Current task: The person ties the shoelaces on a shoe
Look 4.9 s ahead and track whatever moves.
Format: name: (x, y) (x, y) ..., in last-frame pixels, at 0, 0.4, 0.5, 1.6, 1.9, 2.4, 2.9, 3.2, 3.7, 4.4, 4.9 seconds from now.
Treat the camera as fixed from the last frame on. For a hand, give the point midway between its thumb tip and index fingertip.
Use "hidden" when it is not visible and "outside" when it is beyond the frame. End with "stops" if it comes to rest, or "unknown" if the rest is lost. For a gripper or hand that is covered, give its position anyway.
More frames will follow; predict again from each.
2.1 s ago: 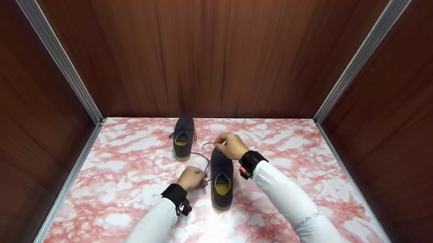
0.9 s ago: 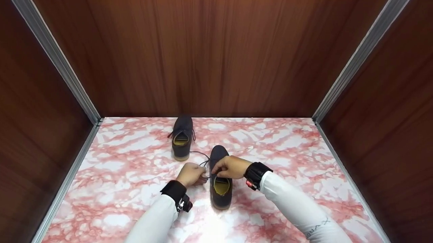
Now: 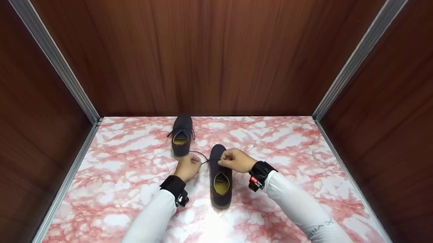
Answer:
dark shoelace: (210, 161) (213, 162) (213, 163) (212, 164) (212, 164) (214, 166) (224, 169) (223, 168) stops
left hand: (204, 161) (210, 158) (210, 159) (204, 162) (205, 160) (208, 159) (221, 167) (220, 169) (219, 155) (224, 160) (223, 159)
right hand: (224, 162) (226, 160) (227, 159) (230, 155) stops

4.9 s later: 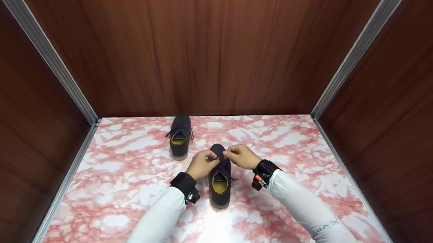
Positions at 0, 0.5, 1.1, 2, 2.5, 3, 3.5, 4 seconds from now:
left hand: (221, 159) (219, 158) (217, 158) (208, 166) (211, 165) (218, 168) stops
right hand: (228, 154) (231, 158) (227, 170) (230, 166) (228, 165) (222, 163) stops

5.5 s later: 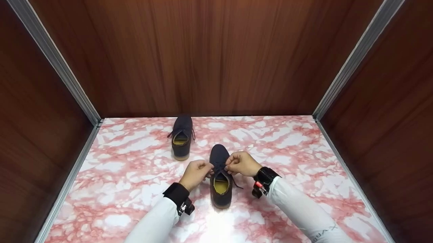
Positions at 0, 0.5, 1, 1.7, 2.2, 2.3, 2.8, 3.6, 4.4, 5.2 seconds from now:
left hand: (216, 165) (219, 165) (219, 165) (219, 164) (218, 164) (217, 164) (211, 164) (212, 166) (207, 164) (202, 166)
right hand: (230, 165) (228, 162) (231, 165) (233, 177) (236, 170) (235, 169) (239, 162) (241, 163) (250, 164) (257, 163)

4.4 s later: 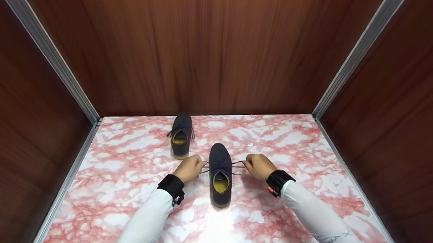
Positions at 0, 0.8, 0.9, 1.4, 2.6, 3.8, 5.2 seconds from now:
dark navy shoe with yellow lining: (221, 175) (221, 175) (221, 175) (221, 175) (221, 175) (221, 176) (213, 143)
dark shoelace: (221, 167) (221, 167) (221, 168) (221, 168) (221, 168) (221, 168) (214, 139)
left hand: (206, 163) (202, 165) (202, 166) (201, 170) (206, 170) (218, 177) (214, 150)
right hand: (250, 163) (257, 162) (257, 162) (256, 163) (248, 168) (232, 183) (223, 151)

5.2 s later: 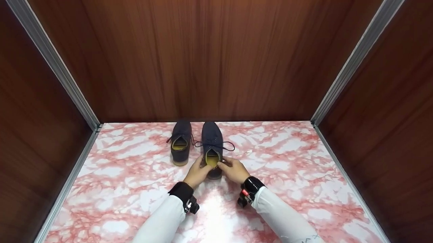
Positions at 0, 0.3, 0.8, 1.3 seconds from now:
dark navy shoe with yellow lining: (212, 150) (212, 145) (210, 141) hidden
left hand: (213, 157) (214, 151) (215, 147) unknown
right hand: (222, 157) (221, 152) (221, 147) unknown

